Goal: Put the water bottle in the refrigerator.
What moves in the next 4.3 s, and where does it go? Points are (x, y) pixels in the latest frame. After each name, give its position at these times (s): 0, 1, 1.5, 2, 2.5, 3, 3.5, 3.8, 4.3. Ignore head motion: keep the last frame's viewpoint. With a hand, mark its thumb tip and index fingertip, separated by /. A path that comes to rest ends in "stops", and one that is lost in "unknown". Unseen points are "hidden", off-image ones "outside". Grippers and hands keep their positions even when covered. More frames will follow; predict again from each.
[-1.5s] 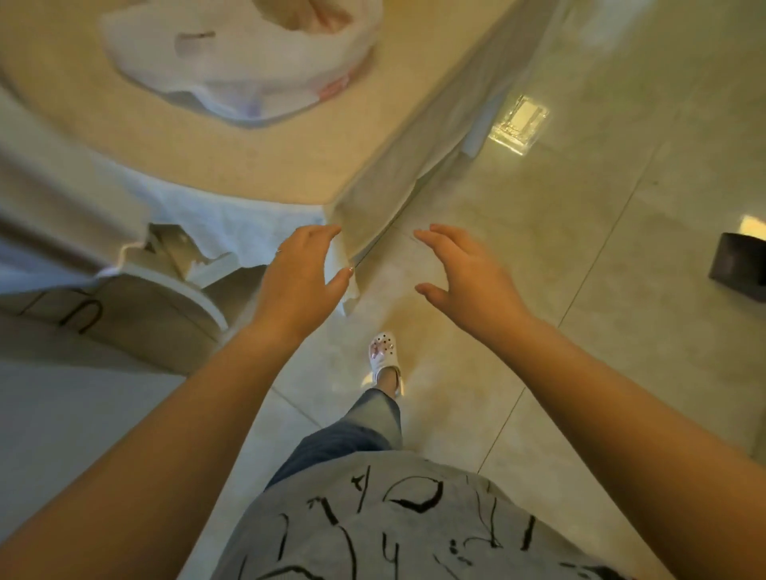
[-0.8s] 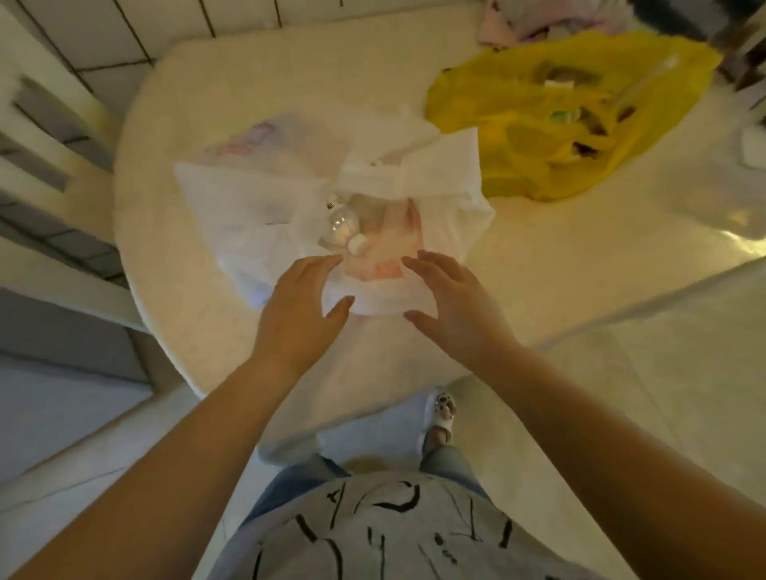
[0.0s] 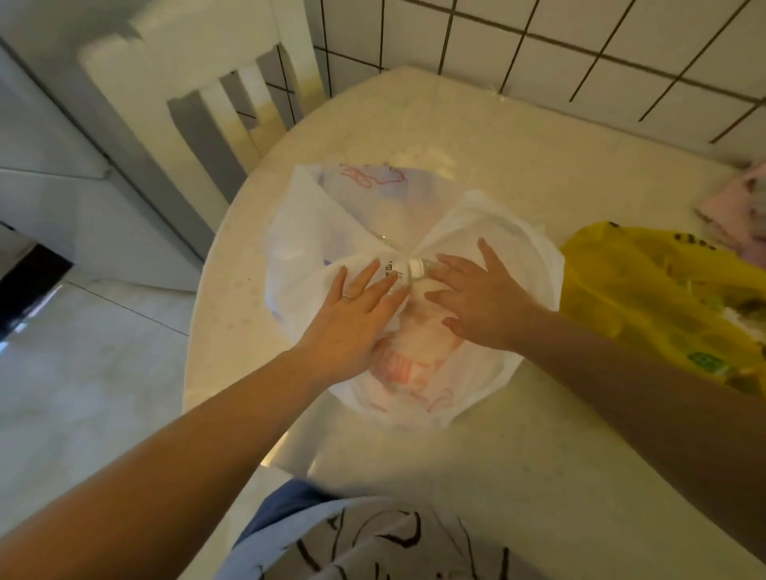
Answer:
clear water bottle with white label: (388, 275) (388, 275) (390, 270) (414, 234) (422, 261) (396, 235) (25, 489) outside outside
clear water bottle with red label: (433, 270) (433, 270) (452, 264) (492, 218) (485, 238) (510, 225) (210, 345) outside outside
left hand: (380, 350)/(396, 293) (379, 299)/(399, 274) (367, 300)/(404, 274) (421, 244)/(418, 197) (441, 269)/(428, 213) (415, 237)/(381, 158) outside outside unknown
right hand: (459, 336)/(445, 308) (452, 263)/(434, 246) (473, 287)/(448, 242) (482, 238)/(507, 179) (467, 260)/(496, 196) (496, 234)/(539, 156) (198, 367)/(179, 240) outside outside

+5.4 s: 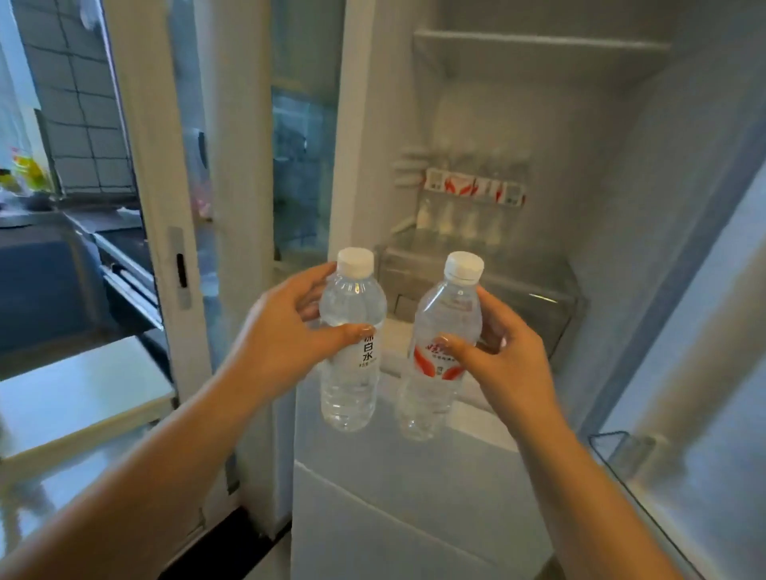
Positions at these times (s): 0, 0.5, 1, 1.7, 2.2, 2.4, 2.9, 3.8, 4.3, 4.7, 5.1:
clear water bottle with white label: (352, 343) (462, 194) (498, 203) (500, 209) (506, 213) (512, 211) (519, 212) (544, 215) (544, 213) (544, 213) hidden
clear water bottle with red label: (439, 349) (525, 240) (537, 240) (546, 239) (554, 235) (557, 231) (553, 224) (549, 201) (549, 201) (549, 201) hidden
left hand: (367, 328)/(342, 262) (476, 177)/(471, 141) (514, 184)/(506, 159) (508, 221)/(501, 184) (504, 242)/(499, 208) (511, 240)/(505, 207) (518, 239)/(511, 208) (536, 241)/(532, 222) (525, 232)/(519, 211) (496, 261)/(505, 239) (454, 420)/(479, 399)
right hand: (438, 338)/(461, 281) (508, 194)/(524, 162) (532, 196)/(550, 175) (509, 236)/(534, 205) (516, 236)/(536, 218) (522, 234)/(539, 217) (520, 221)/(535, 207) (536, 232)/(556, 214) (540, 230)/(565, 210) (522, 276)/(541, 247) (480, 464)/(515, 431)

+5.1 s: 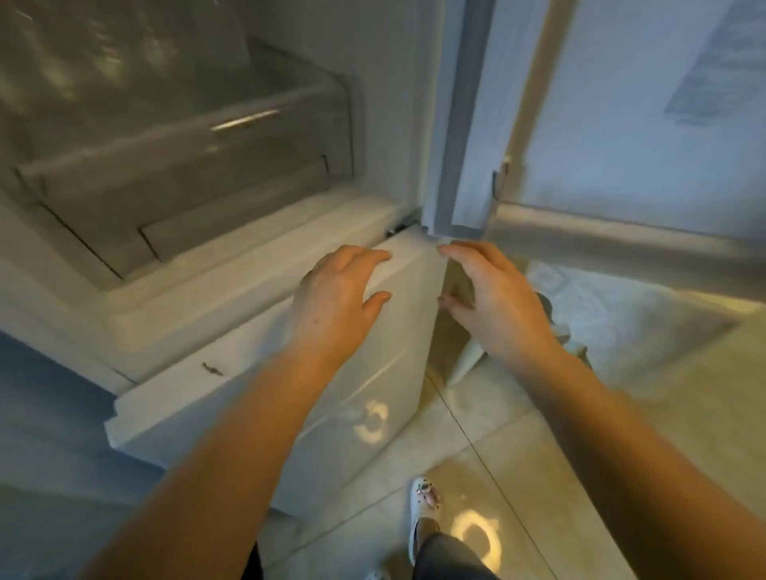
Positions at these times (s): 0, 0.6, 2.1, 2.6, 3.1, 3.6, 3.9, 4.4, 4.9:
small purple-capped water bottle: hidden hidden hidden (732, 151) (732, 151) (732, 151) (732, 151) (715, 173) (717, 154)
white plastic bag with red print: hidden hidden (732, 176) (732, 176) (702, 190) (718, 178) (710, 180) (711, 177) (725, 169)
left hand: (388, 290)/(387, 250) (709, 478)/(706, 440) outside (736, 190)/(714, 180) (715, 199)/(681, 189) (690, 231)/(674, 197) (701, 238)/(675, 213) (720, 224)/(680, 225) (716, 197)/(663, 201)
right hand: (440, 298)/(439, 247) outside outside (758, 176)/(739, 159) (689, 193)/(663, 179) (695, 198)/(668, 192) (681, 193)/(657, 204) (668, 213)/(652, 207) (680, 195)/(656, 175)

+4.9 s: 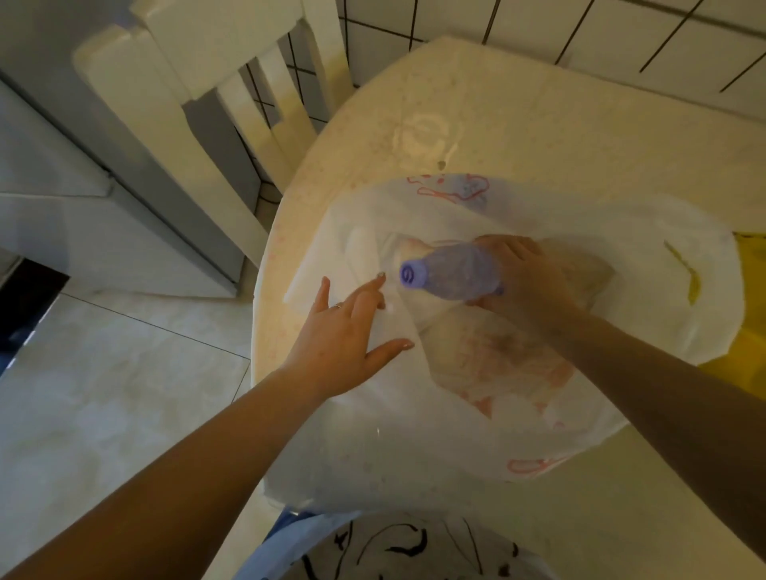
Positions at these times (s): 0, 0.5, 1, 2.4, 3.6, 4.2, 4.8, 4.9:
small purple-capped water bottle: (461, 271) (441, 274) (410, 162) (382, 137) hidden hidden hidden hidden
small purple-capped water bottle: hidden hidden (453, 198) (406, 178) hidden hidden hidden hidden
left hand: (409, 338)/(384, 280) (451, 289)/(427, 228) (418, 198)/(384, 138) (400, 177)/(353, 141) unknown
right hand: (464, 304)/(476, 248) (430, 323)/(428, 250) (468, 226)/(452, 174) (400, 199)/(393, 166) unknown

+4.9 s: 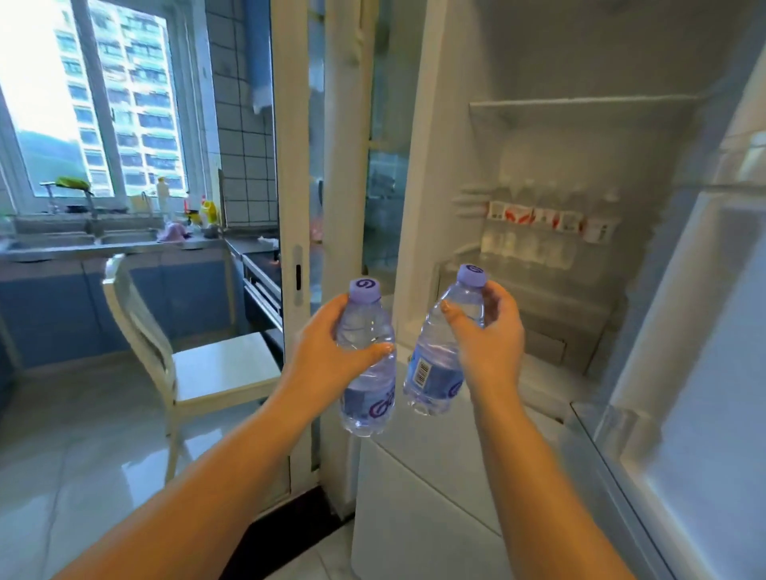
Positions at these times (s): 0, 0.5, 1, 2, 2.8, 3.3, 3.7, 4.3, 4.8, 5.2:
small purple-capped water bottle: (365, 359) (438, 236) (507, 223) (517, 234) (534, 231) (535, 230) (534, 237) (534, 237) hidden hidden
small purple-capped water bottle: (445, 343) (491, 252) (551, 233) (554, 251) (569, 245) (569, 243) (570, 245) (570, 245) hidden hidden
left hand: (392, 345)/(369, 299) (451, 222)/(444, 196) (517, 209)/(514, 188) (526, 252)/(512, 225) (544, 238)/(528, 227) (540, 244)/(533, 230) (495, 260)/(496, 245) (423, 372)/(440, 350) outside outside
right hand: (443, 302)/(473, 279) (485, 214)/(505, 198) (536, 196)/(556, 180) (526, 258)/(549, 231) (547, 258)/(580, 230) (545, 257)/(573, 229) (513, 270)/(525, 253) (452, 409)/(475, 381) outside unknown

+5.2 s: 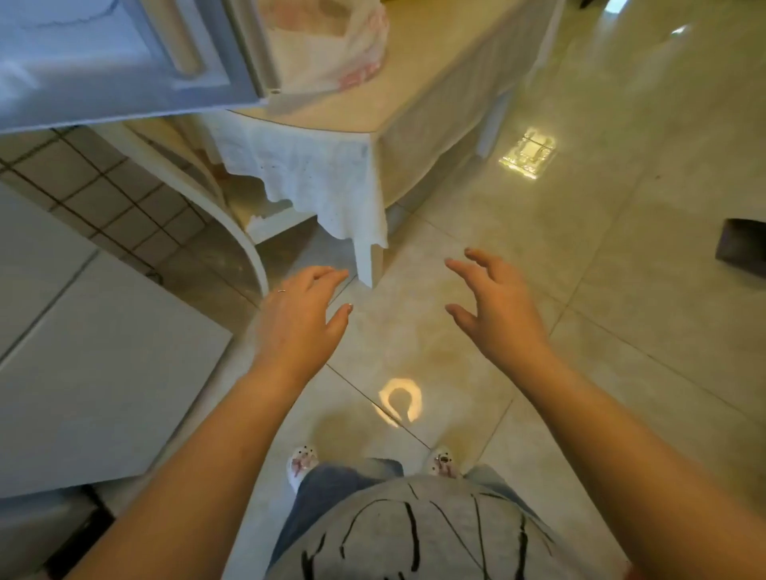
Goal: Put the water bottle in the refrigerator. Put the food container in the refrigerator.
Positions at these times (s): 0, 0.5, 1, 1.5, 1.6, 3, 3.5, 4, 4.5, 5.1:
yellow plastic bag: hidden outside outside outside outside outside outside (399, 14) (386, 20) (395, 32)
left hand: (346, 304)/(341, 271) (423, 170)/(417, 146) (426, 30)/(421, 14) outside outside outside outside outside outside outside
right hand: (449, 310)/(452, 263) (495, 179)/(495, 143) (479, 32)/(476, 2) outside outside outside outside outside outside outside

